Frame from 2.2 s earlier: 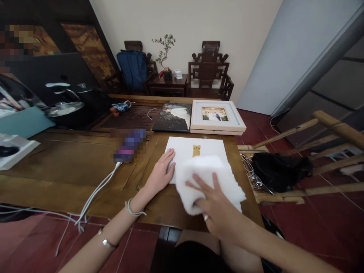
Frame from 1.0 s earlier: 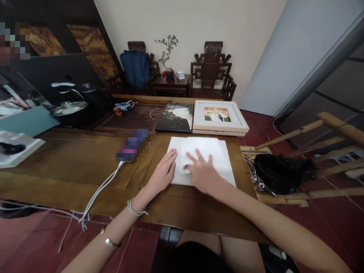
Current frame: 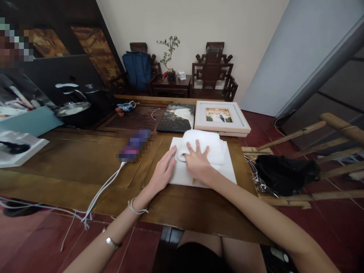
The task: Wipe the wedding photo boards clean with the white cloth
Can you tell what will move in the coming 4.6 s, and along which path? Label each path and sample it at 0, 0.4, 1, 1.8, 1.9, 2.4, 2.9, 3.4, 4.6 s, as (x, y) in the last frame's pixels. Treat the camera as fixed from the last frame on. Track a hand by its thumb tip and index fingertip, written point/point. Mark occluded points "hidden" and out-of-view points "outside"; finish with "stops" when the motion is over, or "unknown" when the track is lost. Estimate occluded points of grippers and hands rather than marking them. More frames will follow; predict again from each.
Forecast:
white cloth: (201, 146) (199, 175) (207, 142) (229, 155) (227, 146) (244, 193) (231, 149) (229, 168) (204, 152)
left hand: (176, 160)/(178, 149) (170, 157)/(172, 144) (179, 165)/(180, 154) stops
right hand: (191, 164)/(184, 159) (185, 200)/(182, 197) (196, 144)/(188, 142) (230, 167)/(220, 167) (226, 157)/(217, 157) (250, 217)/(235, 219) (231, 162)/(221, 162) (231, 179)/(220, 179) (192, 169)/(187, 166)

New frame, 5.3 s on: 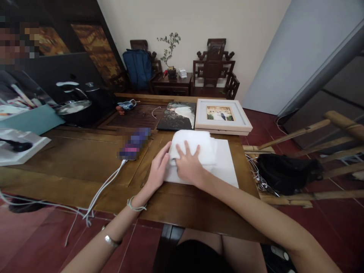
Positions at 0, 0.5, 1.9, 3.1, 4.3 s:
white cloth: (193, 147) (211, 158) (224, 144) (210, 181) (198, 147)
left hand: (169, 154)/(172, 144) (179, 162)/(182, 152) (178, 163)/(182, 154) (179, 163)/(182, 154) (168, 155)/(173, 144)
right hand: (179, 168)/(175, 162) (199, 173)/(192, 171) (215, 152)/(207, 151) (194, 206)/(188, 201) (180, 162)/(178, 156)

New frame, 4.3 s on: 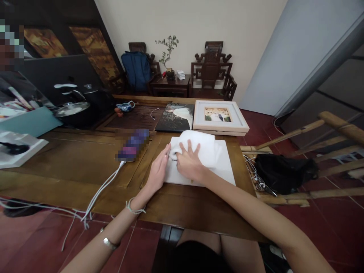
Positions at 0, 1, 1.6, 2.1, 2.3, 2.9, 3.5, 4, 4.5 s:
white cloth: (196, 148) hidden (229, 169) (228, 157) (237, 190) (206, 154) (204, 146) (204, 173) (188, 166)
left hand: (166, 156)/(171, 146) (177, 163)/(180, 154) (176, 163)/(180, 153) (177, 163)/(179, 154) (177, 163)/(179, 154) (177, 163)/(179, 153) (177, 163)/(179, 153) (176, 161)/(179, 152) (158, 156)/(164, 143)

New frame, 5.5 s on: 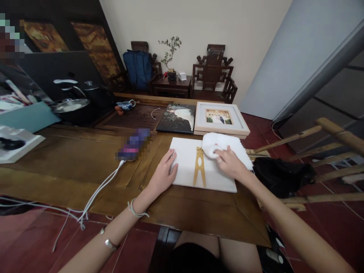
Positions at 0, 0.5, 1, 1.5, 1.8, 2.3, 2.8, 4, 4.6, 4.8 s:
white cloth: (226, 149) (230, 166) (231, 179) (207, 147) (202, 178) (197, 145) (199, 164) (233, 167) (205, 177) (221, 171)
left hand: (177, 164)/(179, 153) (177, 164)/(179, 153) (177, 164)/(179, 153) (176, 163)/(179, 153) (174, 162)/(178, 154) (171, 158)/(174, 151) (175, 160)/(178, 153) stops
right hand: (218, 157)/(211, 158) (225, 177)/(216, 180) (222, 202)/(213, 199) (195, 159)/(189, 156) (185, 202)/(181, 197) (180, 157)/(178, 152) (187, 179)/(182, 179) (232, 175)/(222, 173) (201, 199)/(192, 201) (223, 185)/(213, 187)

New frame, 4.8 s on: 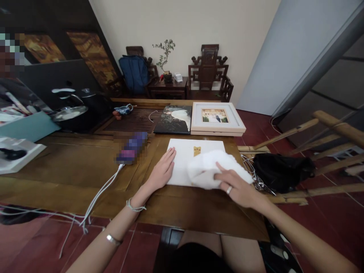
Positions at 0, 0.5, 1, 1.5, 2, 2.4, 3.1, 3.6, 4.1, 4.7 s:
white cloth: (218, 168) (197, 150) (232, 162) (221, 162) (230, 154) (253, 194) (234, 170) (228, 178) stops
white wedding photo board of a couple with gold stand: (198, 162) (198, 162) (199, 163) (195, 160) (210, 146) (209, 170) (158, 181) (151, 175) (153, 166) (152, 154)
dark wedding photo board of a bride: (173, 119) (173, 119) (173, 119) (173, 119) (173, 119) (173, 119) (173, 119) (173, 119) (173, 118) (170, 110)
left hand: (174, 162)/(178, 151) (173, 162)/(178, 151) (173, 162)/(174, 150) (161, 153)/(159, 141) (173, 173)/(163, 152) (184, 190)/(184, 179) (151, 202)/(151, 194) (147, 196)/(145, 188) (148, 189)/(148, 184) (147, 179)/(144, 174)
right hand: (220, 182)/(211, 185) (189, 170)/(182, 168) (229, 174)/(222, 177) (210, 188)/(210, 182) (224, 173)/(230, 176) (240, 159)/(229, 158) (223, 189)/(224, 193) (185, 137)/(182, 135) (179, 136)/(174, 122) (173, 121)/(173, 117)

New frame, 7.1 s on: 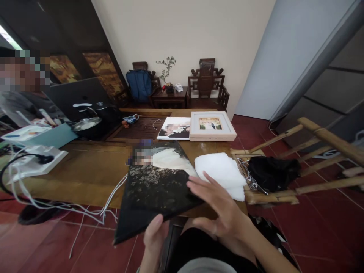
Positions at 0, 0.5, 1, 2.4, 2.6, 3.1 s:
white cloth: (221, 174) (219, 172) (282, 174) (220, 171) (218, 160) (219, 169)
dark wedding photo board of a bride: hidden (151, 191) hidden (195, 169) stops
right hand: (198, 208)/(193, 190) (207, 181)/(213, 182) (278, 181)/(281, 185) (223, 191)/(212, 189) (220, 175)/(208, 170) (224, 188)/(213, 188)

